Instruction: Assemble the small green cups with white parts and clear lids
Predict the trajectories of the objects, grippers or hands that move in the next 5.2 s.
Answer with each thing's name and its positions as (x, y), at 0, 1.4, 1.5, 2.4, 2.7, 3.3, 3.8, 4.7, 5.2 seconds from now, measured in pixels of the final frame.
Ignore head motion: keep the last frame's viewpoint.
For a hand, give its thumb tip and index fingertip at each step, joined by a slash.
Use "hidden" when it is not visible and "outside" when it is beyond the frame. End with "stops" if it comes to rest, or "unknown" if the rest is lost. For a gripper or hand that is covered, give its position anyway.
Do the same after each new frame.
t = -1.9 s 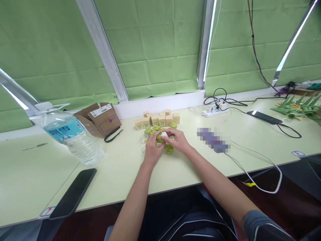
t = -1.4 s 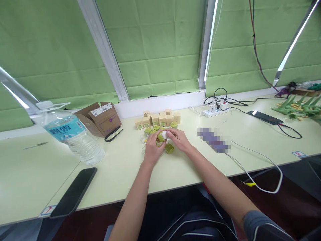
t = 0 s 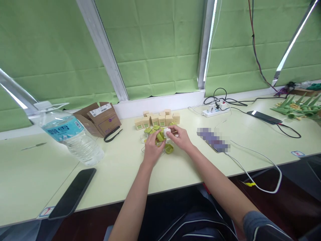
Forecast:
small white part: (167, 132) (171, 141) (171, 141) (176, 144) hidden hidden hidden hidden hidden
right hand: (167, 133)/(167, 130) (169, 144)/(176, 143) (169, 143)/(177, 143) (172, 135)/(176, 140) (169, 134)/(169, 136) (163, 139)/(162, 138) (165, 137)/(165, 138) stops

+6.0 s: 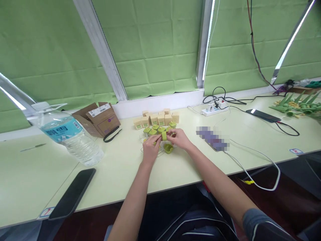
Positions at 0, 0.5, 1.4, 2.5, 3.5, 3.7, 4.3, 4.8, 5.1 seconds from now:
small green cup: (164, 135) (163, 137) (162, 138) (161, 136) (160, 136) (160, 136) (164, 139) (175, 150) (176, 153)
small green cup: (169, 130) (169, 130) (169, 130) (169, 130) (169, 130) (169, 130) (169, 130) (174, 131) (177, 131)
left hand: (160, 138)/(163, 136) (164, 143)/(165, 132) (164, 143)/(165, 132) (162, 141)/(161, 131) (162, 140)/(160, 131) (163, 140)/(160, 131) (168, 143)/(164, 136) (177, 155)/(176, 146) (180, 162)/(175, 148)
right hand: (165, 137)/(166, 139) (164, 138)/(165, 139) (165, 138)/(165, 139) (168, 133)/(168, 134) (174, 135)/(177, 139) (174, 135)/(177, 139) (174, 133)/(177, 139) (178, 129)/(177, 128) (176, 133)/(176, 127)

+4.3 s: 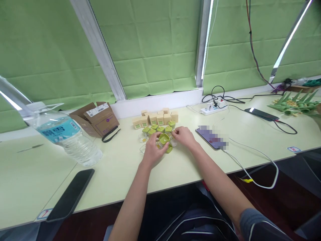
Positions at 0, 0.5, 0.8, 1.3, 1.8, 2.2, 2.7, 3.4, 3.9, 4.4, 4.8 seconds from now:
small green cup: (164, 139) (174, 149) (175, 153) stops
small green cup: (169, 129) (173, 130) (176, 131) (175, 131) (169, 130) (163, 134) (161, 133) (158, 136) stops
left hand: (167, 143)/(163, 136) (177, 154)/(175, 145) (180, 161)/(175, 147) (179, 162)/(174, 152) (172, 144)/(167, 145) (163, 137)/(160, 130) (161, 136)/(159, 129) (159, 137)/(160, 132) (159, 137)/(160, 133) stops
right hand: (173, 133)/(177, 138) (177, 128)/(176, 127) (175, 132)/(175, 126) (175, 135)/(175, 126) (168, 134)/(168, 122) (163, 140)/(161, 126) (161, 138)/(162, 126) (160, 141)/(159, 132) (161, 141)/(158, 134) stops

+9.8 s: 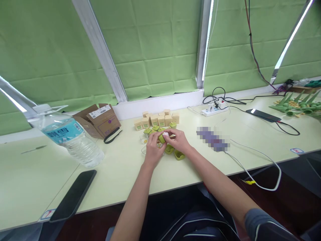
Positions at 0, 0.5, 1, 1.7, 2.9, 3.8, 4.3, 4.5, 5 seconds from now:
small white part: (166, 135) (166, 135) (168, 133) (174, 130) (176, 134) hidden hidden hidden hidden
right hand: (164, 136)/(162, 133) (164, 136)/(163, 133) (167, 133)/(166, 130) (173, 130)/(173, 128) (176, 135)/(175, 132) (167, 135)/(165, 135) (165, 139)/(163, 140) (166, 138)/(166, 140) (168, 134)/(167, 137)

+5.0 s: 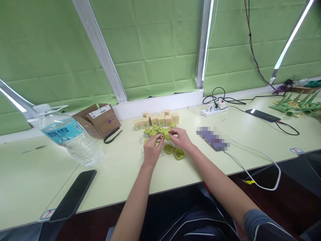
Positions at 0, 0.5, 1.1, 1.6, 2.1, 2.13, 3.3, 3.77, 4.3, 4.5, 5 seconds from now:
small green cup: (167, 135) (165, 135) (164, 135) (163, 135) (163, 136) (163, 136) (163, 138) (163, 138) (163, 139) (163, 139) (160, 137)

